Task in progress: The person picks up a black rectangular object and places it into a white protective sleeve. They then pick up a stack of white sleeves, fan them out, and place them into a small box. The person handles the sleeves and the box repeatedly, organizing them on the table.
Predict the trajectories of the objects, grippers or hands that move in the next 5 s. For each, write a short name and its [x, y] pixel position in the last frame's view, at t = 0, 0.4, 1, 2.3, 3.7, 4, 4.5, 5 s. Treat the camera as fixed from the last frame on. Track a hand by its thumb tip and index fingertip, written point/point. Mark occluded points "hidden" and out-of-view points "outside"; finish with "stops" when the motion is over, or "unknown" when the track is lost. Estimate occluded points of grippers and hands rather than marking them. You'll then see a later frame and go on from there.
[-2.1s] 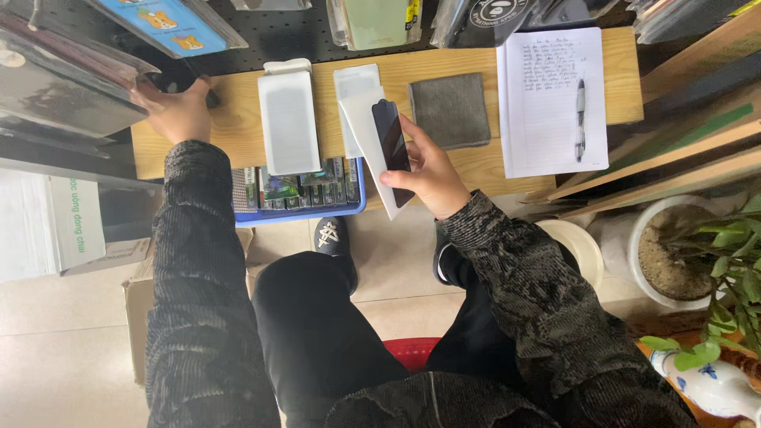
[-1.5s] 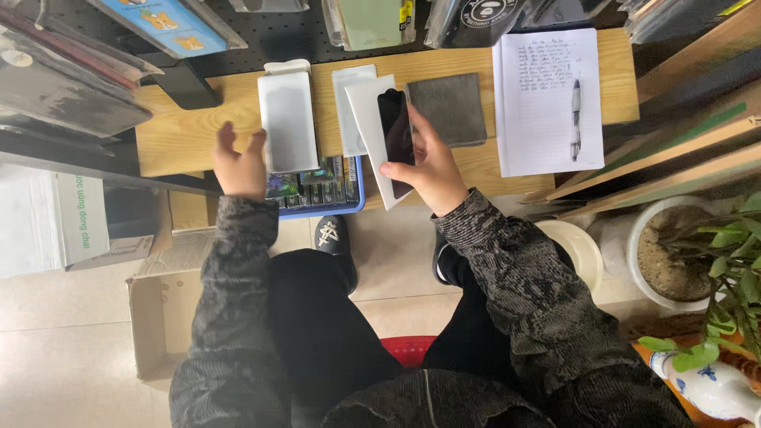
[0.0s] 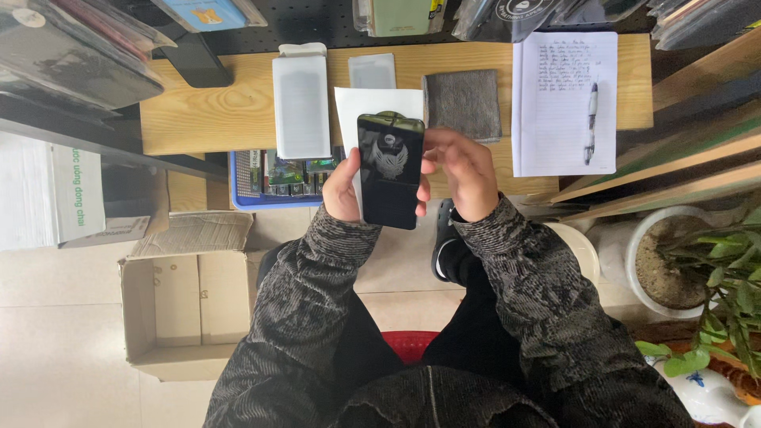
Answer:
black glass screen protector: [390, 170] [392, 179] [394, 177] [393, 170] [405, 169] [412, 177] [405, 166] [418, 162]
white protective sleeve: [354, 131] [360, 133] [360, 135] [357, 134] [385, 123] [398, 130] [383, 125] [415, 142]
left hand: [352, 153]/[417, 161] [355, 162]/[413, 171] [359, 159]/[412, 163] [362, 154]/[413, 149] [380, 148]/[430, 158] [397, 159]/[434, 168] [385, 152]/[424, 154] [430, 170]/[423, 123]
right hand: [448, 157]/[417, 148] [423, 188]/[403, 167] [421, 185]/[403, 168] [425, 169]/[406, 167] [425, 193]/[397, 139] [447, 169]/[435, 106] [435, 165]/[433, 103] [422, 153]/[418, 117]

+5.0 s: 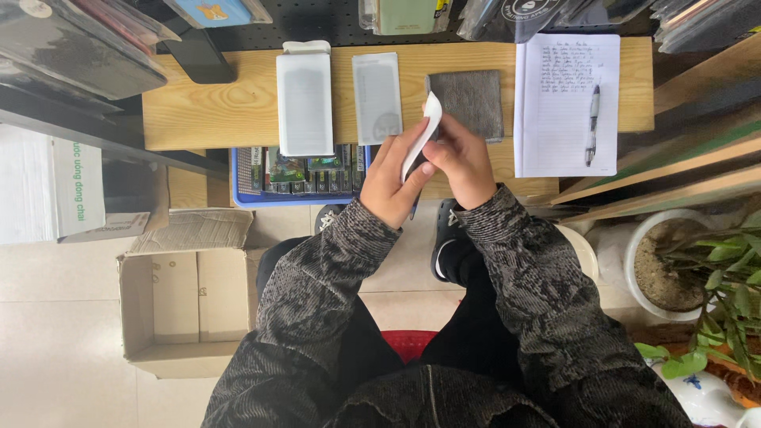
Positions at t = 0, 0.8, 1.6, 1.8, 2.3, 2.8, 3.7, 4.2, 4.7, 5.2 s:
black glass screen protector: [422, 160] [465, 151] [459, 147] [457, 146] [445, 143] [422, 141] [406, 139] [404, 136] [405, 137] [409, 140]
white protective sleeve: [420, 140] [395, 135] [399, 132] [399, 132] [403, 125] [415, 135] [369, 143] stops
left hand: [434, 169]/[427, 122] [377, 148]/[390, 115] [384, 149]/[396, 113] [387, 147]/[414, 115] [408, 158]/[401, 113] [423, 163]/[428, 121] [372, 154]/[415, 138] [373, 145]/[417, 130] [371, 152]/[414, 135] [377, 154]/[417, 136]
right hand: [426, 152]/[422, 116] [521, 121]/[460, 93] [504, 120]/[453, 91] [501, 117]/[454, 90] [478, 122]/[460, 86] [455, 136]/[446, 93] [443, 154]/[427, 137] [441, 148]/[424, 139] [441, 154]/[424, 143] [445, 156]/[430, 153]

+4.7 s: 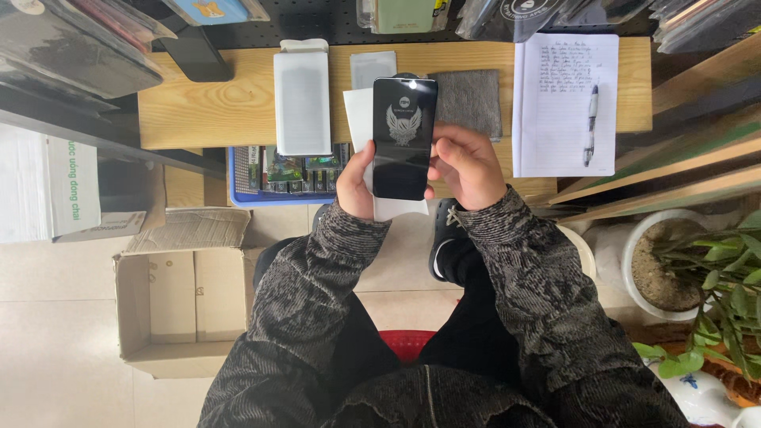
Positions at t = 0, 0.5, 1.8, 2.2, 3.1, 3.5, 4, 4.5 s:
black glass screen protector: [403, 137] [407, 140] [464, 144] [453, 151] [475, 113] [440, 117] hidden hidden
white protective sleeve: [365, 136] [367, 140] [413, 138] [411, 148] [408, 142] [419, 159] stops
left hand: [369, 152]/[413, 134] [375, 154]/[416, 136] [403, 151]/[402, 159] [405, 151]/[402, 145] [393, 155]/[402, 143] [426, 163]/[418, 157] [431, 155]/[428, 160] [430, 155]/[426, 156]
right hand: [439, 154]/[422, 142] [443, 156]/[428, 152] [496, 128]/[499, 67] [477, 136]/[481, 73] [507, 107]/[525, 72] [450, 136]/[466, 93] [436, 144]/[436, 114] [436, 143]/[438, 131]

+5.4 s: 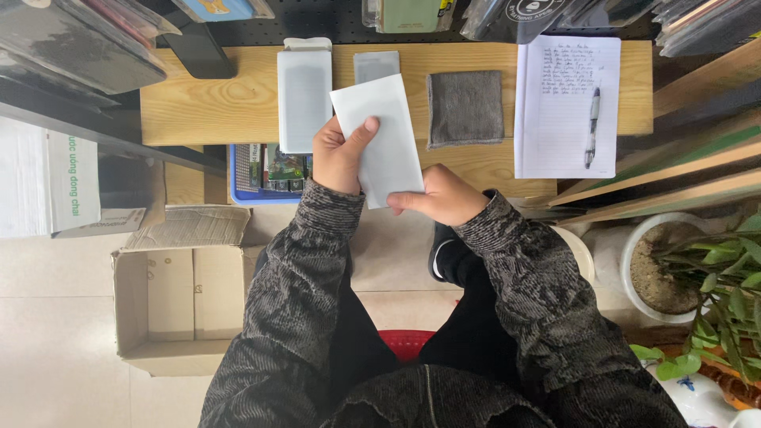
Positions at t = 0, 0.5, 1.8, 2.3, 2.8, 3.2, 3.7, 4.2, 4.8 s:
white protective sleeve: [380, 141] [398, 123] [410, 188] [399, 175] [405, 154] [457, 113] [412, 144] [356, 116] [295, 103]
left hand: [381, 122]/[374, 128] [363, 122]/[372, 125] [420, 155]/[411, 157] [389, 131]/[385, 147] [348, 113]/[371, 113] [415, 175]/[413, 158] [411, 143]/[408, 139] [340, 117]/[340, 120] [292, 131]/[283, 103]
right hand: [387, 204]/[392, 215] [388, 185]/[391, 205] [424, 145]/[432, 166] [399, 179]/[408, 191] [399, 159]/[395, 176] [452, 114]/[444, 125] [412, 151]/[413, 173] [380, 176]/[388, 203] [386, 180]/[389, 190]

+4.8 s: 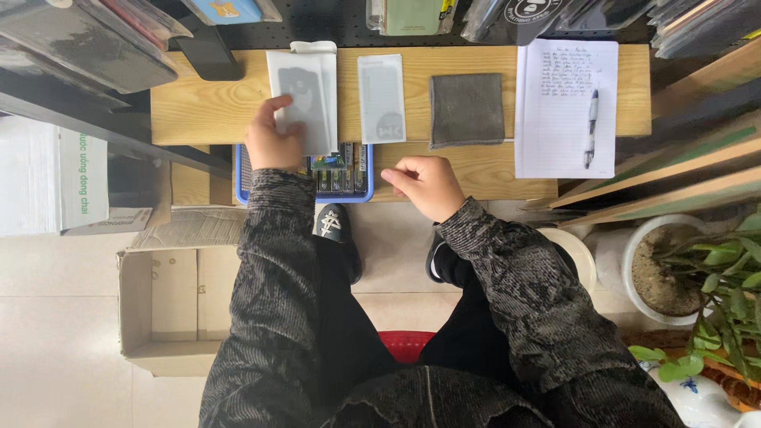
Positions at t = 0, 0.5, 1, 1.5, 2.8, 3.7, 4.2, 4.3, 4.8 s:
white protective sleeve: [382, 99] [382, 99] [382, 99] [384, 97] [381, 145] [397, 141] [382, 138] [385, 138] [419, 173]
black glass screen protector: hidden hidden hidden hidden hidden [386, 87] [364, 77] [369, 74] [422, 105]
left hand: [297, 131]/[288, 104] [323, 134]/[302, 120] [367, 135]/[360, 134] [380, 135]/[375, 153] [339, 131]/[418, 135] [352, 130]/[422, 150] [337, 122]/[411, 136] [343, 122]/[414, 135] [416, 164]/[446, 161]
right hand: [388, 178]/[391, 188] [382, 183]/[383, 188] [400, 169]/[404, 171] [416, 150]/[418, 157] [386, 193]/[388, 213] [389, 188]/[388, 182] [385, 196]/[390, 197] [385, 193]/[389, 192] [468, 124]/[426, 109]

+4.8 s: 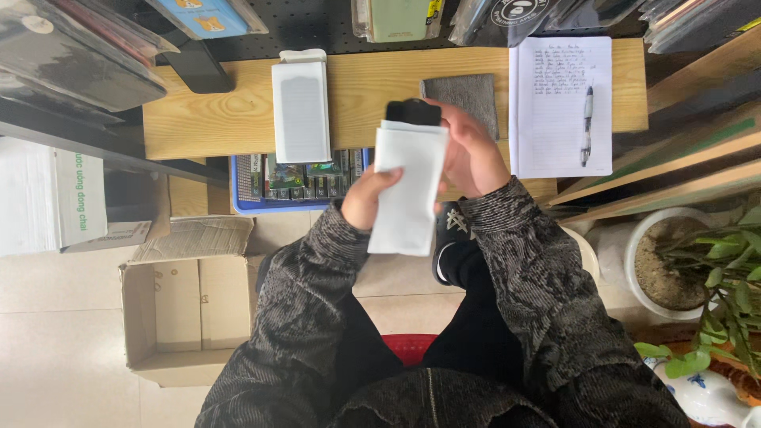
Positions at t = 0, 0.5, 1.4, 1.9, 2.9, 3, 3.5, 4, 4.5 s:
white protective sleeve: [407, 188] [442, 228] [422, 231] [412, 244] [379, 215] [372, 211] [329, 168] [366, 179] [348, 161]
black glass screen protector: [413, 113] [473, 125] [438, 163] [418, 186] [393, 166] [386, 161] [355, 146] [394, 169] [377, 159]
left hand: [408, 173]/[439, 167] [436, 217]/[481, 203] [401, 173]/[468, 190] [384, 159]/[449, 178] [363, 144]/[420, 148] [354, 141]/[412, 142] [318, 130]/[378, 120] [369, 146]/[412, 140] [343, 135]/[397, 133]
right hand: [460, 130]/[417, 117] [526, 97]/[473, 81] [485, 111]/[441, 100] [450, 133]/[416, 120] [422, 141]/[412, 136] [427, 139]/[418, 118] [369, 253]/[343, 212] [412, 188]/[391, 141] [398, 224]/[374, 165]

